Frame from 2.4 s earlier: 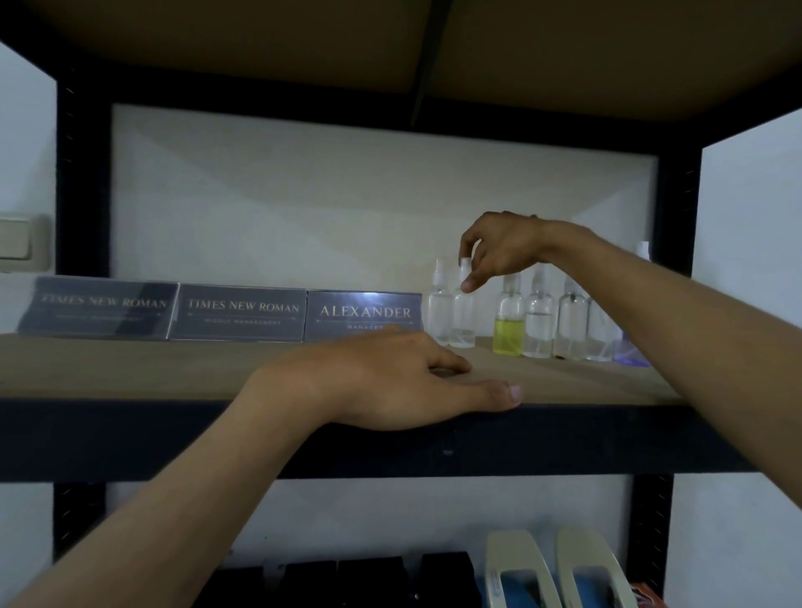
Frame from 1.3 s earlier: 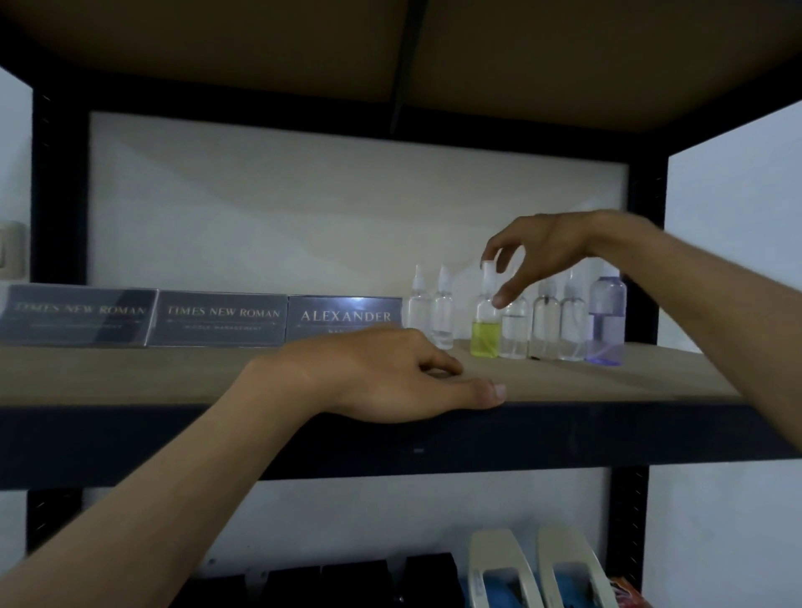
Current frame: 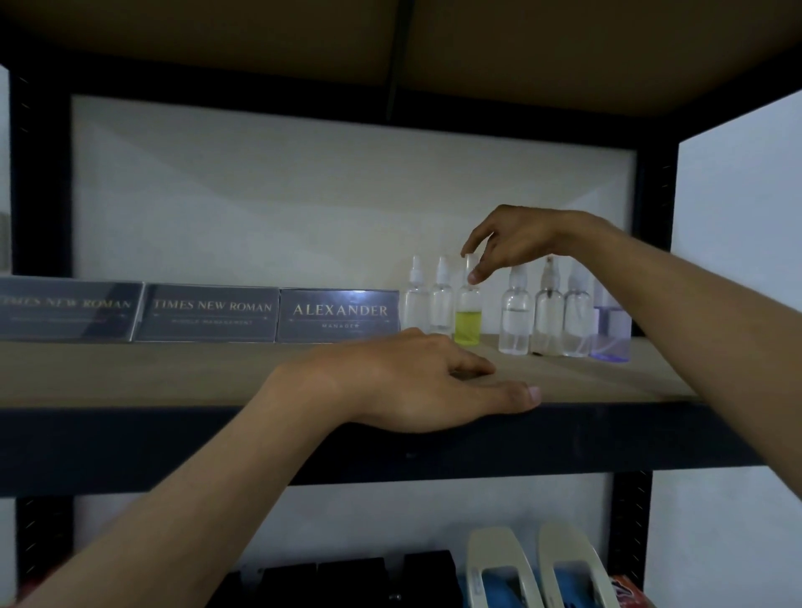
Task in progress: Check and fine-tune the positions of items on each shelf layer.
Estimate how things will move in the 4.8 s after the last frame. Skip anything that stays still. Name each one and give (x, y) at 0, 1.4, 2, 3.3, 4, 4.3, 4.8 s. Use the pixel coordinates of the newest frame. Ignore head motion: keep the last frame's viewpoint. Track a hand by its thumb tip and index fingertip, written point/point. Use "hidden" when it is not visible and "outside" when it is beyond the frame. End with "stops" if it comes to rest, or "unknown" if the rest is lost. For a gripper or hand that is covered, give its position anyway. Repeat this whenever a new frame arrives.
small spray bottle with clear liquid: (515, 318) (515, 318) (516, 314) (500, 312) stops
left hand: (552, 385)/(507, 372) (558, 390)/(506, 368) (619, 392)/(556, 371) (618, 391)/(558, 368) (629, 392)/(564, 370) stops
right hand: (467, 278)/(464, 260) (503, 272)/(495, 253) (507, 285)/(502, 265) (486, 287)/(497, 269) (542, 298)/(535, 274) (543, 299)/(540, 270) (526, 296)/(524, 268)

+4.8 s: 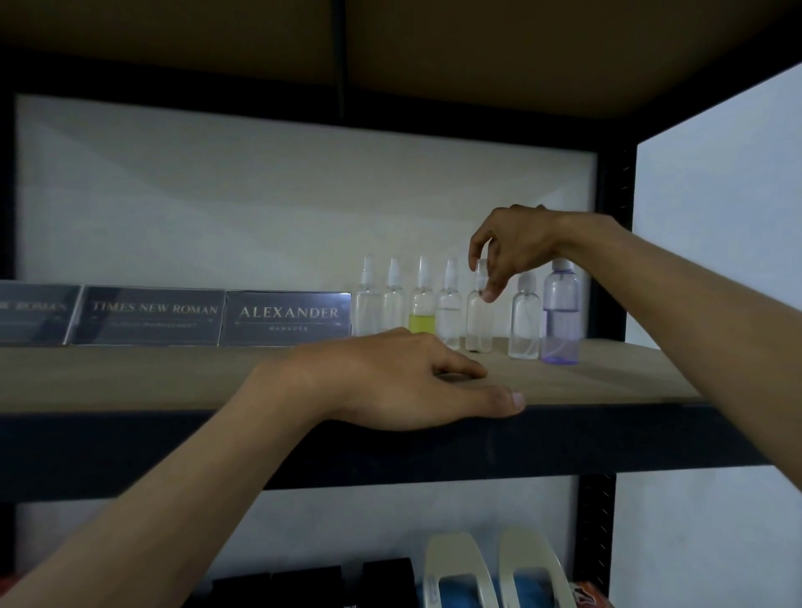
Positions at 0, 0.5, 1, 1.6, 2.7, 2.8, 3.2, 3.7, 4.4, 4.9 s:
small clear spray bottle: (525, 322) (525, 322) (525, 322) (527, 320) (499, 316) stops
purple spray bottle: (561, 313) (561, 313) (561, 313) (561, 313) (561, 313) (561, 313) (561, 313) (564, 311) (538, 308) (535, 308)
left hand: (533, 394)/(496, 371) (533, 397)/(493, 371) (536, 396)/(497, 372) (552, 393)/(516, 373) (550, 394)/(511, 374) (548, 396)/(512, 375) (553, 395)/(511, 372) (563, 402)/(512, 365) (562, 398)/(516, 370) (560, 399)/(517, 369)
right hand: (475, 298)/(476, 270) (474, 297)/(470, 269) (504, 276)/(495, 244) (510, 294)/(522, 270) (489, 288)/(492, 264) (491, 289)/(493, 266) (514, 259)/(505, 231) (546, 311)/(545, 283) (523, 311)/(522, 281) (521, 309)/(520, 281)

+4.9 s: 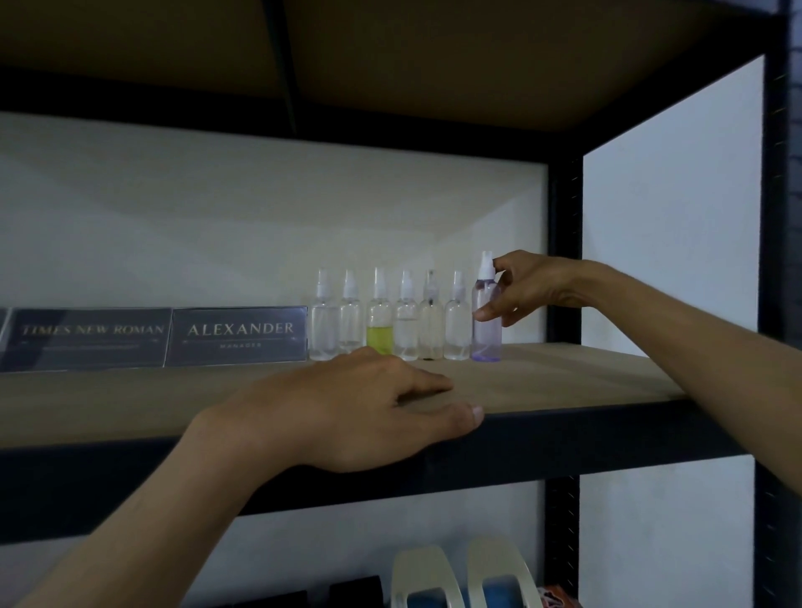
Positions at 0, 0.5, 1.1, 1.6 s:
left hand: (491, 409)/(464, 378) (493, 409)/(463, 378) (496, 409)/(456, 377) (467, 457)/(450, 408)
right hand: (477, 317)/(478, 289) (474, 318)/(473, 289) (473, 260)/(503, 248) (401, 268)/(422, 291)

